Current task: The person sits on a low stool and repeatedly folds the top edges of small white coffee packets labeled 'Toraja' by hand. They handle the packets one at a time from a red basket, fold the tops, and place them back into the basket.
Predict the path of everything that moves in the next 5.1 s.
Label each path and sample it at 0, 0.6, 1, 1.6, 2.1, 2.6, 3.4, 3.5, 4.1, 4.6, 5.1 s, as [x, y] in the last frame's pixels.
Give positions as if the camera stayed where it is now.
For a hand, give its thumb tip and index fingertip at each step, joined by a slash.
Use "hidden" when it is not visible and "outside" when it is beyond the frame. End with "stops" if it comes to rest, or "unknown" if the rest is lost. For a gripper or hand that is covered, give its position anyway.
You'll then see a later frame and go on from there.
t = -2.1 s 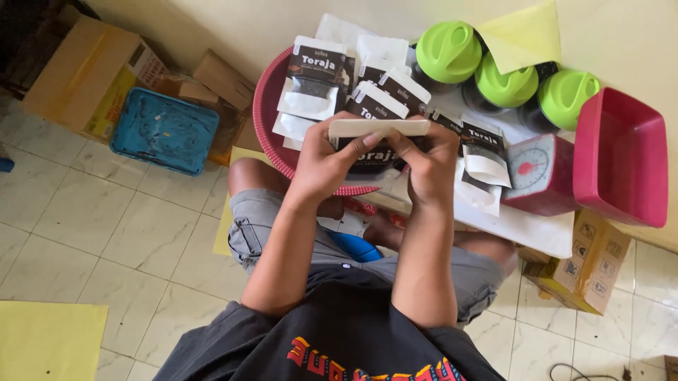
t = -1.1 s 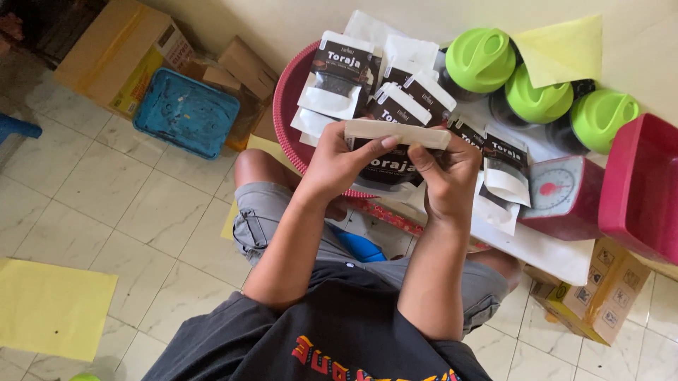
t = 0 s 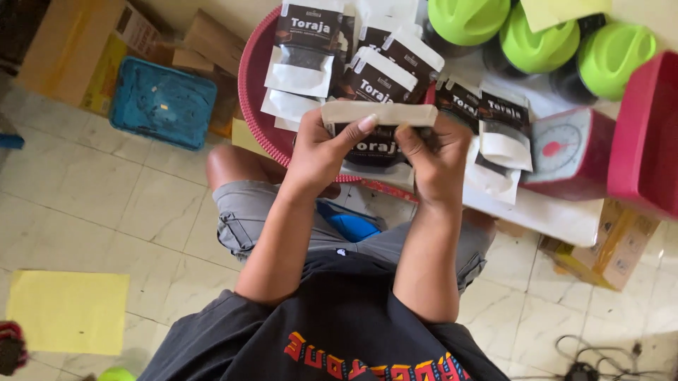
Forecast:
black and white Toraja coffee packet: [376, 141] [374, 126] [373, 121] [367, 116] [372, 118] [369, 114] [387, 120] [385, 122] [374, 117] [376, 114] [382, 114]
left hand: [374, 119]/[375, 115] [368, 106]/[369, 102] [363, 100]/[365, 99] [358, 91]/[362, 90] [367, 94]/[371, 91] [347, 89]/[346, 91] [364, 97]/[366, 105] [382, 117]/[373, 109] [347, 101]/[347, 104] [347, 84]/[354, 91] [353, 89]/[358, 93]
right hand: [394, 127]/[395, 127] [418, 102]/[416, 111] [412, 103]/[407, 123] [402, 90]/[400, 93] [378, 94]/[379, 96] [390, 89]/[396, 86] [386, 105]/[395, 110] [376, 115]/[385, 115] [417, 101]/[409, 111] [417, 94]/[419, 105] [421, 86]/[419, 105]

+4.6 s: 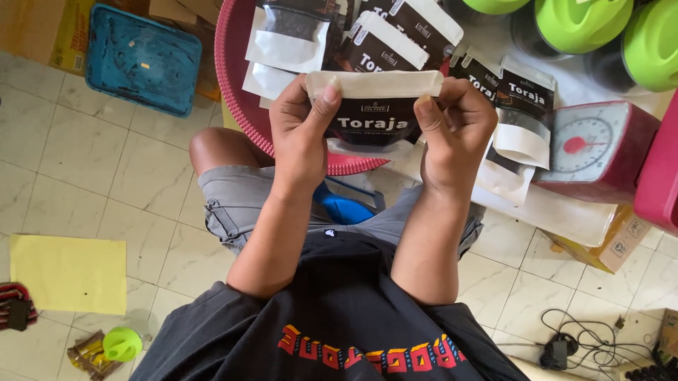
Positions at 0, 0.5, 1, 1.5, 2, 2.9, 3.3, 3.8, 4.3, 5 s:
black and white Toraja coffee packet: [372, 115] [376, 114] [371, 124] [380, 114] [338, 116] [300, 106] [278, 81] [294, 11] stops
left hand: [335, 84]/[345, 91] [344, 88]/[350, 90] [382, 114]/[372, 108] [350, 105]/[344, 110] [291, 97]/[293, 103] [226, 85]/[246, 94] [182, 45]/[203, 31] [262, 91]/[257, 77] [279, 110]/[282, 101] [279, 119]/[281, 109]
right hand: [422, 96]/[425, 106] [429, 86]/[424, 106] [381, 107]/[388, 112] [418, 102]/[416, 108] [369, 97]/[365, 109] [307, 88]/[311, 80] [302, 126]/[309, 123] [317, 69]/[333, 53] [327, 93]/[334, 78] [314, 112]/[317, 96]

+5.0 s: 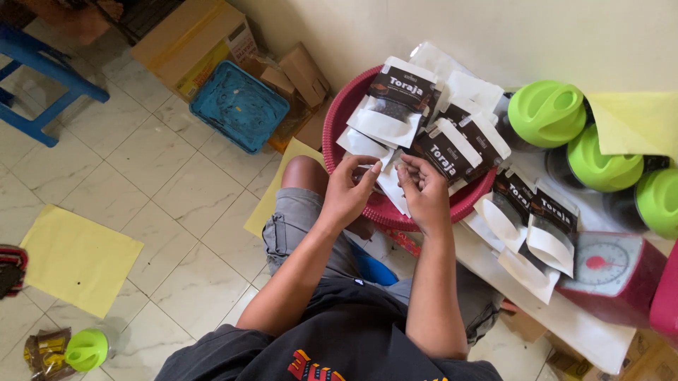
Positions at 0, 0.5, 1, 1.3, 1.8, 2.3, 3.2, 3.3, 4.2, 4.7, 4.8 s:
black and white Toraja coffee packet: [507, 208] [507, 208] [507, 208] [507, 208] [519, 201] [452, 185] [448, 201] [448, 202] [441, 203] [441, 199] [453, 198]
left hand: [378, 163]/[376, 159] [440, 183]/[439, 179] [486, 239]/[483, 232] [482, 234]/[480, 228] [476, 231]/[474, 224] [466, 170]/[461, 169] [455, 190]/[453, 179] [453, 187]/[453, 182] [448, 186]/[446, 188] [447, 179]/[445, 182] [455, 186]/[459, 180]
right hand: [401, 168]/[403, 159] [473, 199]/[472, 190] [530, 253]/[532, 248] [501, 240]/[525, 224] [507, 230]/[508, 221] [460, 249]/[437, 247] [458, 186]/[461, 189] [461, 187]/[461, 189] [477, 200]/[476, 209] [484, 196]/[483, 203] [495, 193]/[490, 200]

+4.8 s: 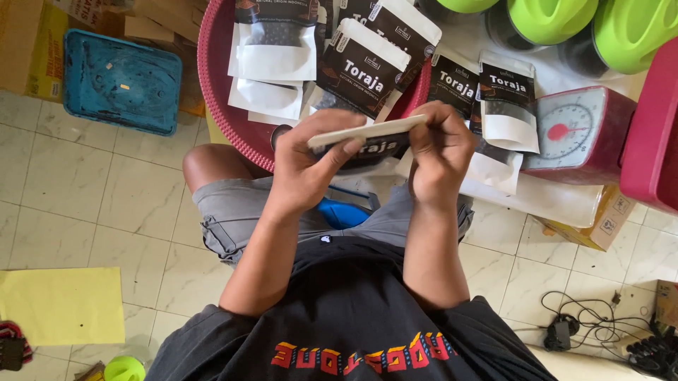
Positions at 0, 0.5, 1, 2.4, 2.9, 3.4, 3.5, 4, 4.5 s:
black and white Toraja coffee packet: [368, 145] [380, 150] [377, 148] [374, 148] [355, 157] [362, 156] [362, 154] [369, 145] [377, 149]
left hand: [360, 136]/[362, 127] [355, 141]/[349, 140] [359, 147]/[353, 144] [350, 140]/[341, 127] [356, 139]/[356, 140] [363, 140]/[363, 144] [361, 137]/[362, 141] [356, 134]/[348, 132] [356, 143]/[348, 144]
right hand: [413, 121]/[413, 128] [383, 153]/[392, 144] [386, 143]/[400, 142] [410, 130]/[412, 142] [364, 142]/[362, 146] [373, 137]/[371, 143] [371, 137]/[368, 144] [409, 133]/[407, 138] [372, 146]/[381, 145]

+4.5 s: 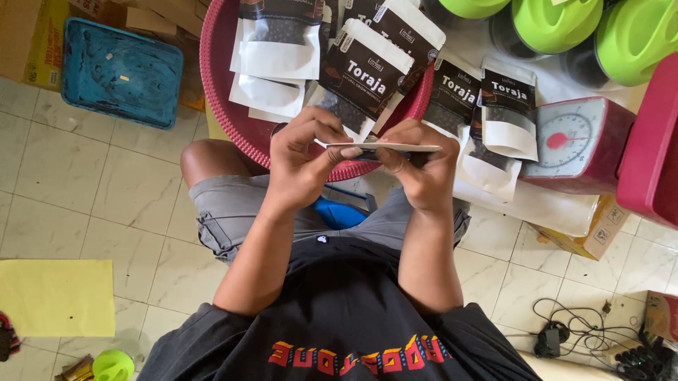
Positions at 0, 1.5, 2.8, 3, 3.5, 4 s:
black and white Toraja coffee packet: [379, 151] [369, 146] [360, 151] [363, 146] [339, 145] [379, 82]
left hand: [358, 144]/[350, 145] [330, 130]/[346, 130] [340, 143]/[339, 141] [337, 144]/[333, 140] [291, 131]/[296, 134] [249, 97]/[235, 57]
right hand: [374, 147]/[383, 147] [411, 137]/[402, 136] [407, 145]/[396, 147] [407, 138]/[397, 141] [366, 162]/[376, 127] [388, 147]/[384, 147]

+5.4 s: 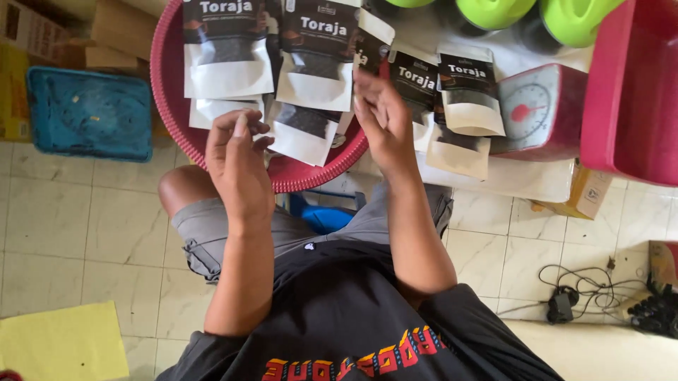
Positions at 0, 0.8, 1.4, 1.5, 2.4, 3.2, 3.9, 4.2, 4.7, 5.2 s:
black and white Toraja coffee packet: [469, 91] [469, 91] [473, 86] [472, 85] [405, 113] [351, 158] [352, 164] [352, 166] stops
left hand: [242, 126]/[249, 121] [321, 122]/[331, 122] [367, 146]/[374, 149] [367, 145]/[375, 148] [380, 146]/[364, 115] [343, 156]/[340, 143] [348, 163]/[344, 149] [350, 163]/[349, 154] [343, 163]/[347, 158] [340, 169]/[345, 164]
right hand: [354, 101]/[352, 76] [459, 141]/[471, 133] [440, 135]/[472, 118] [446, 134]/[480, 118] [421, 172]/[416, 169] [363, 151]/[366, 155] [365, 153]/[366, 150] [364, 149]/[364, 151] [351, 163]/[358, 163] [350, 158]/[353, 164]

